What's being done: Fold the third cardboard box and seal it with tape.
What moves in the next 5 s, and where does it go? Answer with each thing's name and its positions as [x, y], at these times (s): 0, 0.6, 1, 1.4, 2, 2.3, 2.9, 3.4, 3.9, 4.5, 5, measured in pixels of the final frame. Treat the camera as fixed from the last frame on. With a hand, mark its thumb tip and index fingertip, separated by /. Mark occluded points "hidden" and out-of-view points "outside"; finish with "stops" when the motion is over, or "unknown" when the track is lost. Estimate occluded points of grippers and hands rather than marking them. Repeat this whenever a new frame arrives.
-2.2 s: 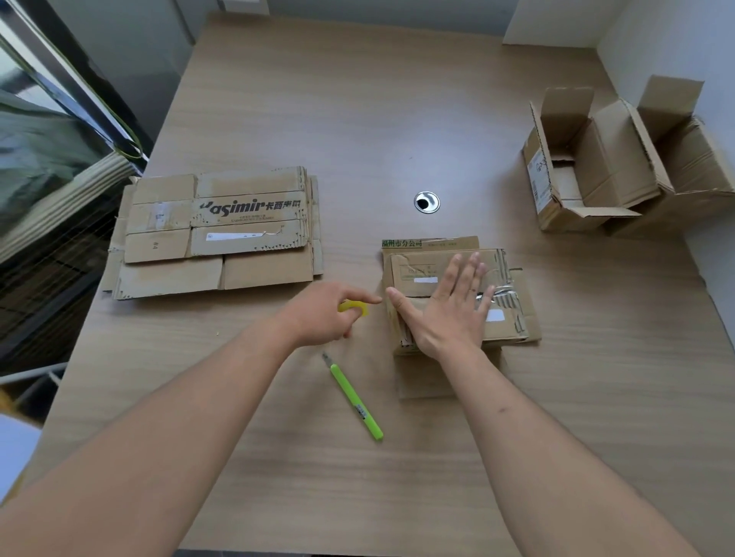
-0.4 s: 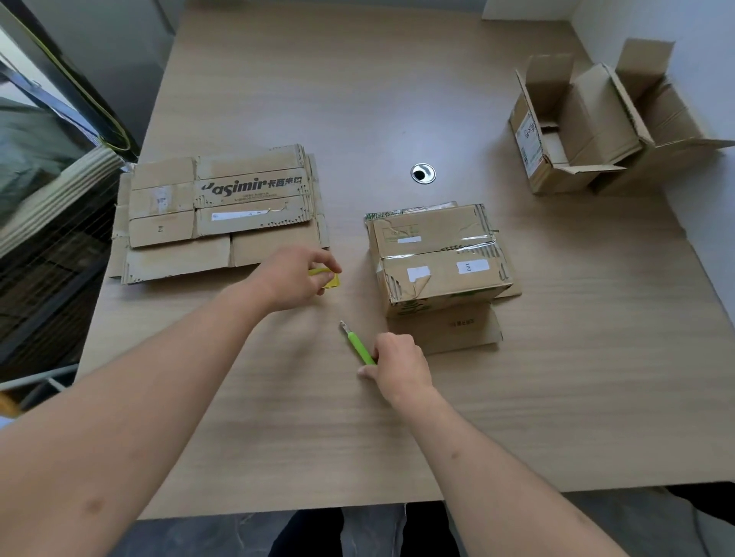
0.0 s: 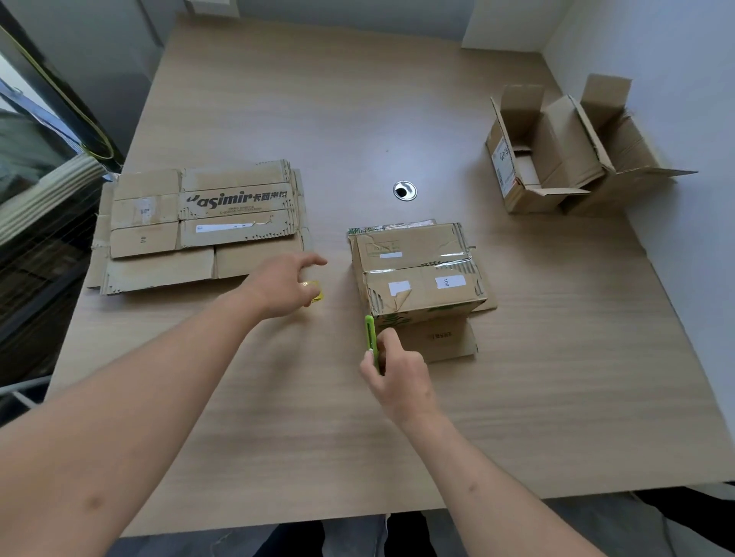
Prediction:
taped cardboard box: [418, 279] [418, 279] [418, 279] [418, 279] [418, 279] [428, 264] [434, 240] [439, 247] stops
yellow tape roll: [307, 293] [317, 288] [325, 278] [316, 262] [310, 279] [315, 272] [332, 276] [359, 302] [379, 313] [384, 293] [377, 284]
green utility knife: [373, 343] [358, 315] [362, 309] [369, 334] [354, 358] stops
left hand: [315, 287]/[328, 267] [335, 278]/[329, 286] [339, 278]/[336, 285] [330, 254]/[328, 260] [323, 267]/[321, 275] [328, 256]/[325, 263] [348, 256]/[346, 263] [388, 284]/[383, 289] [409, 298]/[405, 297] [398, 287]/[411, 272] [391, 273]/[415, 253]
right hand: [368, 355]/[379, 355] [355, 318]/[364, 317] [362, 313]/[372, 317] [368, 337]/[379, 341] [345, 341]/[365, 342] [372, 280]/[393, 261] [418, 285]/[405, 250] [409, 283]/[403, 275] [414, 294]/[415, 298] [456, 293]/[457, 295] [473, 297]/[473, 293]

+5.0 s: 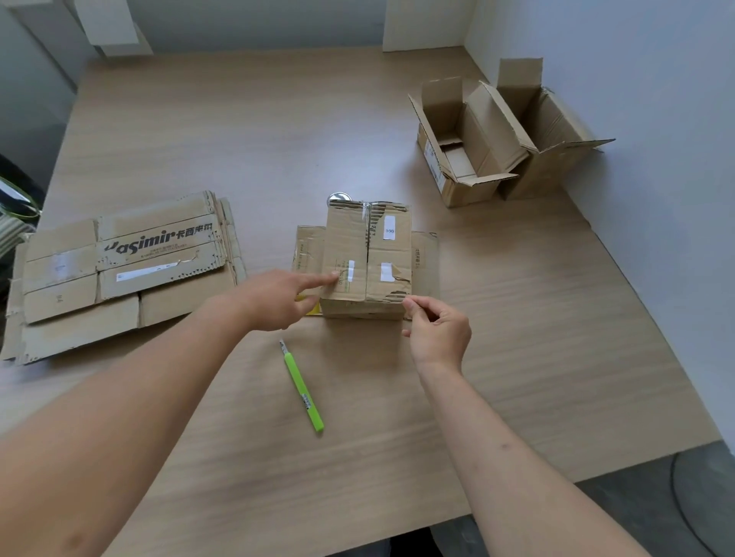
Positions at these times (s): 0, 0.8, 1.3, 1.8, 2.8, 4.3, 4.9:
yellow tape roll: [305, 306] [309, 297] [309, 296] [312, 304] [302, 315] [282, 309] [280, 311]
green utility knife: [301, 387] [301, 387] [301, 387] [301, 387] [301, 387] [301, 387] [325, 389]
left hand: [318, 292]/[341, 267] [332, 290]/[341, 272] [333, 291]/[342, 273] [336, 299]/[344, 278] [321, 313]/[322, 286] [305, 303]/[293, 306] [301, 301]/[291, 306]
right hand: [409, 302]/[408, 298] [415, 301]/[416, 296] [411, 295]/[412, 292] [390, 289]/[400, 291] [336, 313]/[377, 306] [326, 343]/[336, 341] [322, 392]/[333, 382]

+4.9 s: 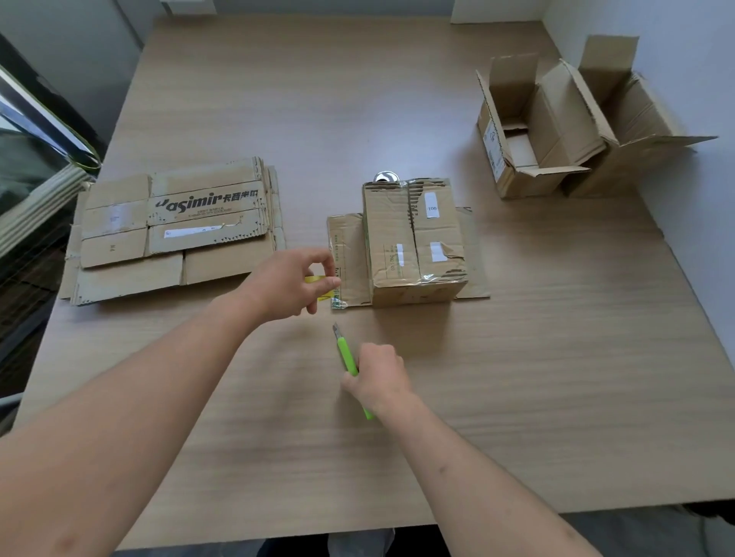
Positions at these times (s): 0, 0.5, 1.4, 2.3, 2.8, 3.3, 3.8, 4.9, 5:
taped cardboard box: [413, 241] [413, 241] [413, 241] [413, 241] [413, 241] [396, 244] [400, 238] [403, 241] [410, 242]
yellow tape roll: [318, 286] [317, 289] [323, 286] [310, 279] [280, 292] [289, 271] [305, 259] stops
green utility knife: [351, 370] [378, 323] [360, 333] [354, 331] [344, 359] [350, 364] stops
left hand: [340, 278]/[329, 282] [339, 280]/[330, 283] [342, 282]/[334, 284] [334, 278]/[325, 279] [303, 284]/[294, 290] [314, 266]/[304, 270] [328, 255]/[319, 258] stops
right hand: [349, 373]/[361, 364] [371, 334]/[374, 338] [356, 343]/[363, 350] [355, 335]/[365, 340] [349, 369]/[360, 366] [346, 294]/[357, 270] [346, 300]/[355, 275] [395, 295]/[387, 242] [416, 300]/[398, 255]

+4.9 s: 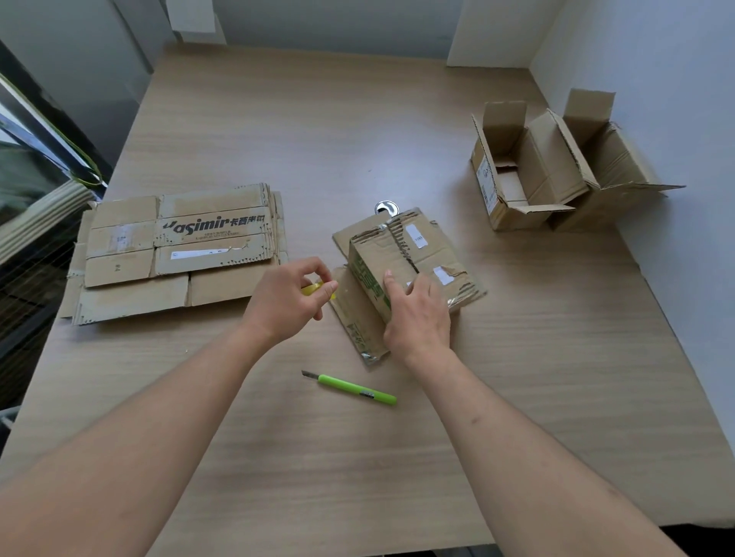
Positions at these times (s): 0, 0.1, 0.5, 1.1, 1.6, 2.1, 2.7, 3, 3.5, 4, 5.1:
taped cardboard box: [407, 271] [412, 272] [409, 269] [408, 246] [391, 252] [391, 256] stops
yellow tape roll: [317, 291] [317, 289] [311, 290] [305, 279] [326, 273] [336, 289] [367, 321] [379, 320] [358, 311] [334, 304] [336, 292]
left hand: [336, 283]/[329, 288] [335, 280]/[328, 286] [331, 282]/[322, 288] [323, 271]/[315, 277] [345, 265]/[336, 270] [357, 280]/[348, 285] [388, 311]/[378, 315] [394, 317]/[394, 311] [389, 312]/[382, 295] [354, 298]/[365, 272] [363, 292]/[367, 269]
right hand: [397, 322]/[390, 271] [417, 327]/[401, 284] [424, 303]/[410, 290] [385, 290]/[384, 246] [401, 305]/[387, 275] [398, 300]/[386, 276] [393, 312]/[388, 297] [408, 306]/[409, 307] [423, 291]/[424, 294] [447, 287]/[446, 291] [442, 290]/[442, 293]

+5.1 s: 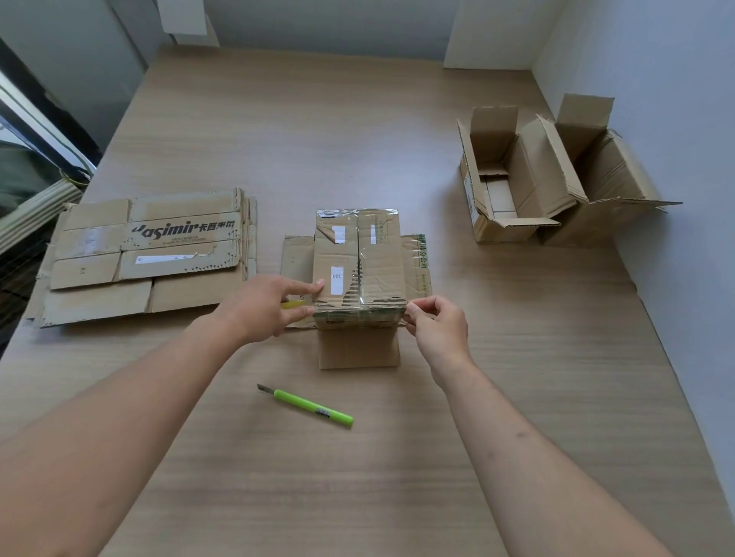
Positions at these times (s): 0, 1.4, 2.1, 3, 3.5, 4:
yellow tape roll: [291, 306] [298, 304] [262, 316] [259, 307] stops
green utility knife: [308, 405] [308, 405] [308, 405] [308, 405] [303, 404] [345, 367]
left hand: [318, 306]/[327, 281] [318, 305]/[326, 280] [288, 310]/[289, 273] [275, 303]/[270, 303] [274, 308]/[269, 309] [278, 299]/[268, 303]
right hand: [407, 306]/[406, 309] [331, 319]/[340, 305] [324, 314]/[337, 308] [310, 306]/[337, 307] [294, 424]/[310, 397] [339, 376]/[351, 378]

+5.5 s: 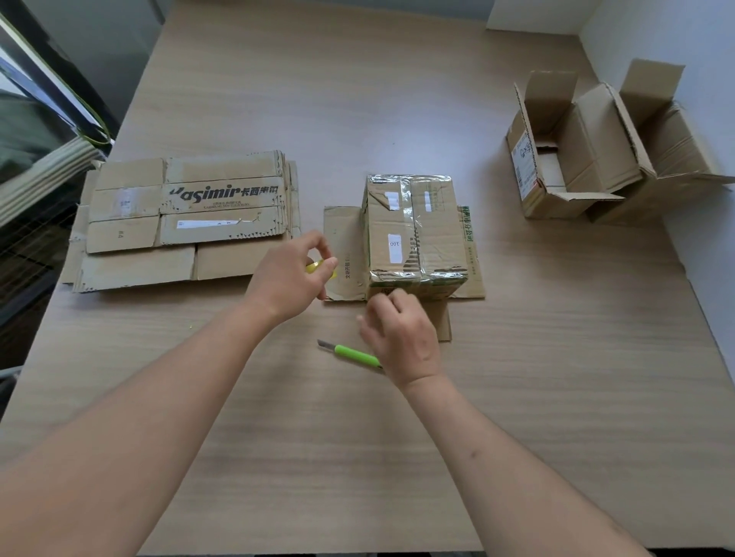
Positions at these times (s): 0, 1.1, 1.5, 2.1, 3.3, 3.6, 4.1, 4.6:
yellow tape roll: [316, 269] [338, 285] [328, 288] [316, 283] [336, 271] [337, 273] [331, 285] [304, 305]
left hand: [336, 259]/[328, 263] [350, 265]/[341, 269] [345, 274]/[337, 274] [338, 272]/[328, 272] [364, 268]/[350, 267] [358, 266]/[344, 267] [341, 288]/[344, 248] [314, 317]/[320, 295]
right hand: [365, 318]/[377, 317] [378, 253]/[367, 251] [359, 269]/[343, 256] [360, 270]/[352, 273] [386, 271]/[378, 275] [372, 265]/[376, 274] [353, 271]/[366, 280] [358, 294]/[371, 282]

